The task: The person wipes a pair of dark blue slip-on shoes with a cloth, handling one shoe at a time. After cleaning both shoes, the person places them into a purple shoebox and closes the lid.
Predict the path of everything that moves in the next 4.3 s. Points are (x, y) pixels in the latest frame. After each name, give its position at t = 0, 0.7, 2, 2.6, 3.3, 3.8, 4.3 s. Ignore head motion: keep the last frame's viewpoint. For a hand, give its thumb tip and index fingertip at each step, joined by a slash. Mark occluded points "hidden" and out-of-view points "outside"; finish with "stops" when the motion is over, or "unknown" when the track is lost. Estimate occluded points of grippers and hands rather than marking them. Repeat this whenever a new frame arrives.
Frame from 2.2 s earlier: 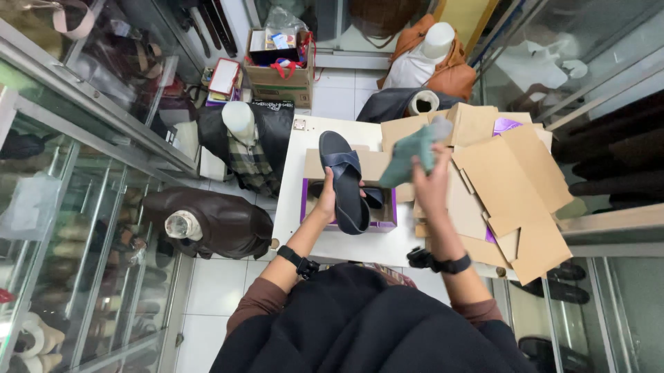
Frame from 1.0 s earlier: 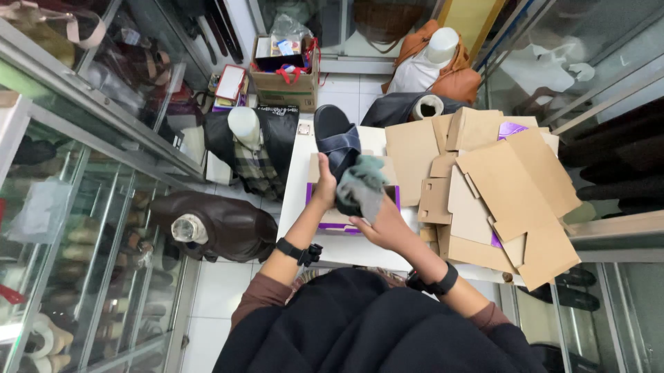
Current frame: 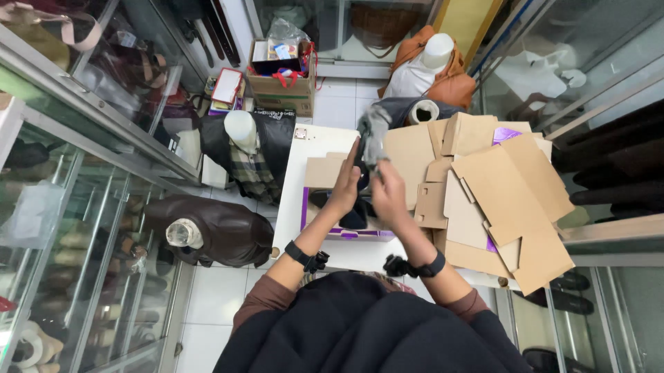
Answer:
dark blue slip-on sandal: (359, 178) (372, 171) (348, 170) (336, 157) (376, 195) (369, 181) (364, 193)
green-grey cloth: (373, 135) (384, 138) (359, 173) (355, 179) (387, 175) (387, 183) (378, 152)
left hand: (359, 171)/(357, 140) (381, 190)/(366, 149) (341, 165)/(363, 164) (312, 150)/(349, 149) (366, 178)/(351, 148) (367, 199)/(360, 159) (364, 178)/(358, 146)
right hand: (377, 176)/(374, 163) (402, 155)/(399, 142) (358, 206)/(349, 191) (361, 206)/(353, 189) (377, 171)/(380, 172) (400, 158)/(387, 162) (378, 185)/(373, 167)

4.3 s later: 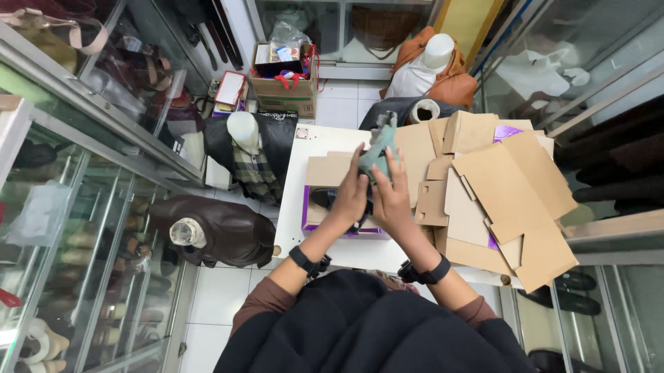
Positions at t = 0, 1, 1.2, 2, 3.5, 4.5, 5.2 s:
dark blue slip-on sandal: (365, 192) (372, 192) (369, 192) (362, 210) (345, 195) (355, 212) (354, 204)
green-grey cloth: (379, 150) (379, 160) (393, 165) (369, 144) (336, 148) (377, 186) (361, 160)
left hand: (364, 176)/(359, 145) (362, 183)/(369, 155) (374, 190)/(369, 159) (357, 162)/(367, 166) (325, 146)/(337, 150) (355, 194)/(351, 167) (339, 177)/(374, 197)
right hand: (378, 184)/(374, 166) (389, 162)/(383, 156) (389, 158)/(391, 158) (377, 174)/(373, 151) (347, 170)/(346, 141) (380, 195)/(382, 178) (374, 186)/(367, 158)

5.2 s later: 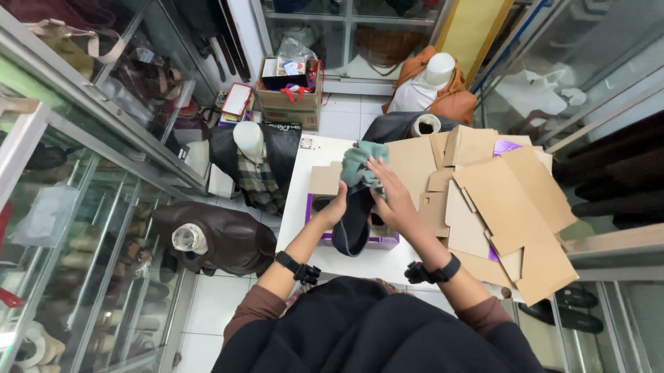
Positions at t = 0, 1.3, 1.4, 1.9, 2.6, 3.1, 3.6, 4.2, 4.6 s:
dark blue slip-on sandal: (355, 209) (368, 198) (371, 199) (361, 203) (359, 215) (346, 173) (370, 181) (346, 166) (353, 175)
green-grey cloth: (363, 165) (394, 163) (395, 157) (376, 172) (370, 173) (356, 167) (386, 186) (367, 192) (382, 193)
left hand: (340, 182)/(375, 202) (367, 182)/(366, 178) (368, 185)/(369, 178) (359, 187)/(356, 184) (352, 186)/(356, 182) (330, 170)/(340, 156) (359, 187)/(372, 179) (327, 165)/(358, 165) (335, 166)/(361, 164)
right hand: (375, 191)/(369, 164) (390, 180)/(405, 156) (394, 171)/(404, 148) (387, 199)/(383, 169) (374, 207)/(364, 183) (370, 206)/(360, 172) (364, 205)/(368, 184) (363, 223)/(359, 206) (410, 182)/(396, 186)

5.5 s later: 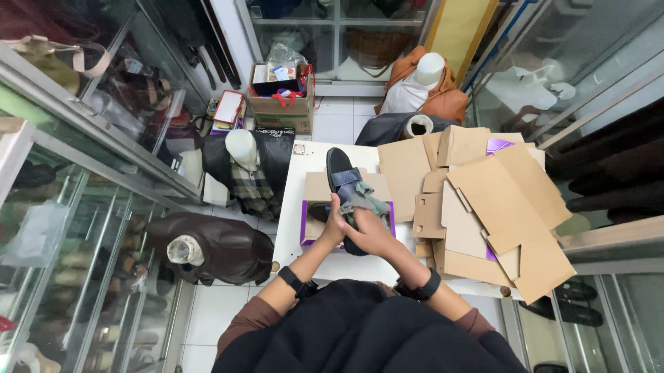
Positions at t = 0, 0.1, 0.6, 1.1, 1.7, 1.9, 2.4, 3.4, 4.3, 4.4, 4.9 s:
dark blue slip-on sandal: (347, 194) (342, 194) (333, 188) (347, 205) (350, 230) (356, 219) (358, 216) (355, 233) (359, 233) (358, 232) (353, 215)
green-grey cloth: (362, 202) (358, 202) (348, 214) (363, 163) (360, 172) (369, 161) (377, 164) (380, 164) (386, 202) (385, 198) (382, 196)
left hand: (334, 200)/(355, 195) (329, 197)/(354, 195) (314, 183)/(327, 177) (333, 191)/(356, 202) (344, 202)/(346, 187) (356, 209)/(357, 187) (358, 207)/(362, 186) (361, 206)/(368, 195) (373, 244)/(377, 232) (369, 235)/(374, 229) (352, 206)/(359, 189)
right hand: (340, 224)/(350, 219) (341, 223)/(343, 212) (357, 234)/(346, 221) (375, 186)/(372, 170) (354, 205)/(354, 186) (368, 189)/(370, 169) (373, 190)/(376, 172) (370, 195)/(361, 173) (378, 169)/(380, 173) (386, 165)/(384, 172) (378, 192)/(389, 173)

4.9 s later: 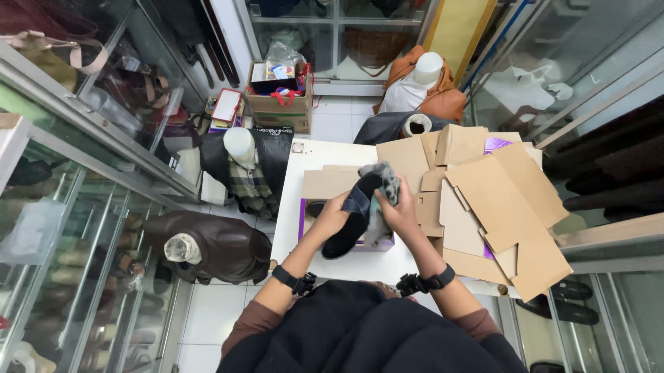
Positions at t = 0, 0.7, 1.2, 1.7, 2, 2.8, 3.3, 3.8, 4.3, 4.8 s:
dark blue slip-on sandal: (353, 214) (329, 182) (353, 200) (310, 186) (327, 177) (293, 197) (331, 210) (343, 214) (335, 235) (336, 239)
green-grey cloth: (382, 195) (345, 204) (370, 186) (362, 214) (352, 198) (423, 254) (394, 247) stops
left hand: (352, 205)/(359, 188) (324, 176)/(339, 172) (348, 197)/(354, 186) (292, 160)/(310, 165) (337, 167)/(339, 165) (277, 188)/(279, 181) (330, 204)/(314, 191) (307, 210)/(297, 197) (305, 248)/(304, 229) (311, 249)/(311, 231)
right hand: (378, 191)/(389, 172) (360, 229)/(348, 204) (373, 189)/(375, 164) (372, 219)/(364, 201) (358, 224)/(349, 200) (425, 242)/(421, 228) (364, 233)/(375, 198) (368, 237)/(349, 207) (357, 242)/(338, 232) (356, 242)/(344, 233)

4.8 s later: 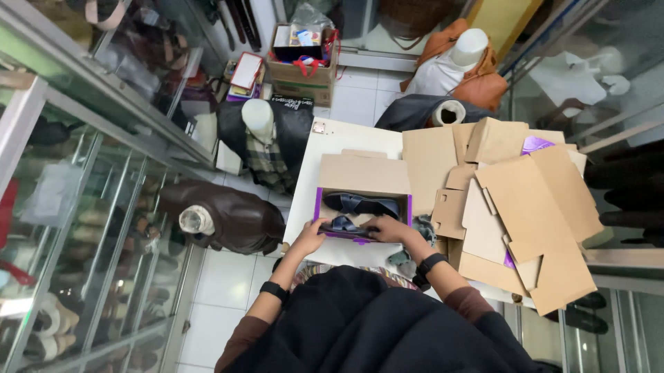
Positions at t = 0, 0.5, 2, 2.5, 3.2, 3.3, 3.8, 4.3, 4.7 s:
left hand: (324, 236)/(326, 218) (332, 187)/(335, 184) (318, 179)/(325, 171) (322, 239)/(345, 214) (346, 234)/(342, 226) (346, 233)/(343, 227) (353, 235)/(352, 230) (347, 231)/(348, 217) (339, 232)/(346, 219)
right hand: (371, 236)/(360, 224) (411, 192)/(411, 191) (419, 182)/(414, 174) (387, 234)/(383, 213) (378, 228)/(378, 208) (378, 228)/(378, 208) (378, 229)/(378, 209) (380, 234)/(375, 218) (387, 236)/(374, 223)

